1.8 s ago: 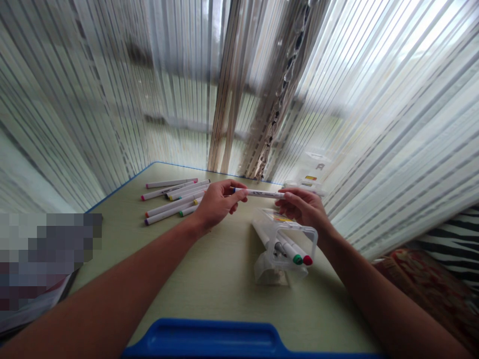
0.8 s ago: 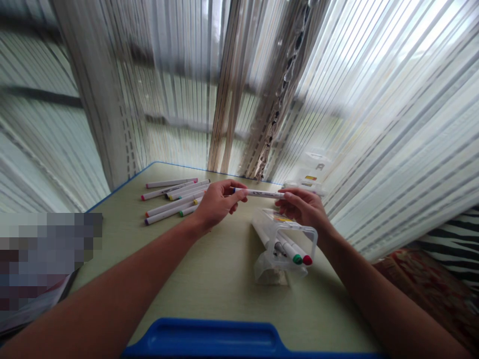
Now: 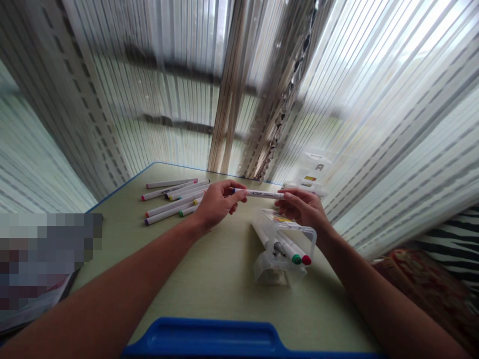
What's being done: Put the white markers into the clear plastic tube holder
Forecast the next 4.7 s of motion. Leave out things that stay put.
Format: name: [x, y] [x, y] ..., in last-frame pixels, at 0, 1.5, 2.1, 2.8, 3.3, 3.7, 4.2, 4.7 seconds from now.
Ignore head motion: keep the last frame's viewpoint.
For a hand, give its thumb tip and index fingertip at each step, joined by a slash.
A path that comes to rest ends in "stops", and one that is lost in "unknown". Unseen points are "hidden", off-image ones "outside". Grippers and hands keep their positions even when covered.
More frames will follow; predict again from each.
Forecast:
white marker with dark blue ends: [260, 193] [268, 191] [273, 196] [266, 192] [266, 196] [263, 192] [267, 195] [262, 194]
left hand: [251, 193]/[248, 192] [261, 195]/[257, 188] [272, 207]/[267, 194] [253, 194]/[249, 191] [254, 199]/[249, 195] [253, 195]/[248, 191] [262, 201]/[256, 194] [251, 197]/[246, 195]
right hand: [284, 194]/[279, 194] [289, 193]/[285, 190] [287, 194]/[282, 191] [288, 194]/[286, 191] [287, 204]/[286, 194] [287, 195]/[285, 190] [285, 197]/[282, 194] [284, 199]/[283, 193]

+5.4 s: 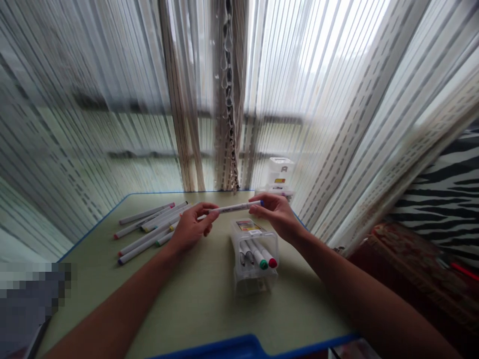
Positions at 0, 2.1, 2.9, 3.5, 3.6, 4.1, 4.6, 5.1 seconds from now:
white marker with dark blue ends: [233, 207] hidden [251, 263] [246, 256] stops
left hand: [221, 213]/[218, 210] [206, 207]/[216, 213] [205, 209]/[218, 214] [206, 210]/[219, 215] [206, 210]/[219, 215] [206, 210]/[219, 215] [206, 209]/[218, 214] [216, 216]/[223, 223]

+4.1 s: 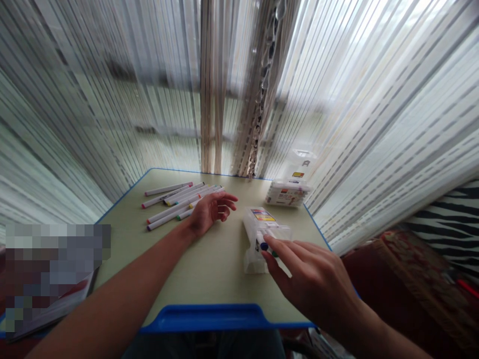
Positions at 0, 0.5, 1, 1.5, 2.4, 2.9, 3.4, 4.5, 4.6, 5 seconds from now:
white marker with light blue ends: hidden hidden [195, 214] [195, 214] [207, 211] [229, 200] [253, 166] [264, 131] [265, 133] [268, 133]
left hand: [226, 194]/[237, 201] [225, 194]/[235, 200] [233, 201]/[239, 208] [231, 210]/[233, 212] [219, 207]/[218, 205] [236, 197]/[236, 195] [259, 172]/[263, 168] [244, 140]/[244, 138] [243, 140]/[244, 138] [234, 135]/[245, 136]
right hand: [269, 254]/[264, 240] [307, 221]/[303, 228] [266, 188]/[265, 199] [264, 199]/[266, 211] [267, 200]/[267, 211] [267, 199]/[267, 211] [263, 150]/[258, 156] [282, 143]/[279, 138] [281, 147]/[279, 141] [291, 141]/[281, 139]

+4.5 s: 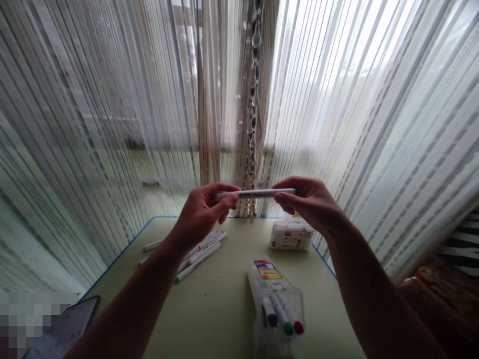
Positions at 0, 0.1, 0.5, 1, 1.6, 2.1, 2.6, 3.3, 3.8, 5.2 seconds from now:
left hand: [239, 198]/[240, 192] [238, 198]/[239, 194] [230, 195]/[240, 193] [239, 200]/[240, 195] [238, 194]/[243, 191] [228, 184]/[240, 184] [224, 186]/[239, 184] [233, 190]/[240, 187] [241, 198]/[241, 192] [229, 186]/[240, 186]
right hand: [274, 198]/[272, 191] [274, 202]/[272, 194] [283, 196]/[273, 193] [275, 200]/[273, 196] [279, 192]/[274, 189] [286, 186]/[276, 183] [293, 185]/[278, 181] [286, 186]/[275, 184] [271, 197]/[268, 192] [290, 184]/[275, 182]

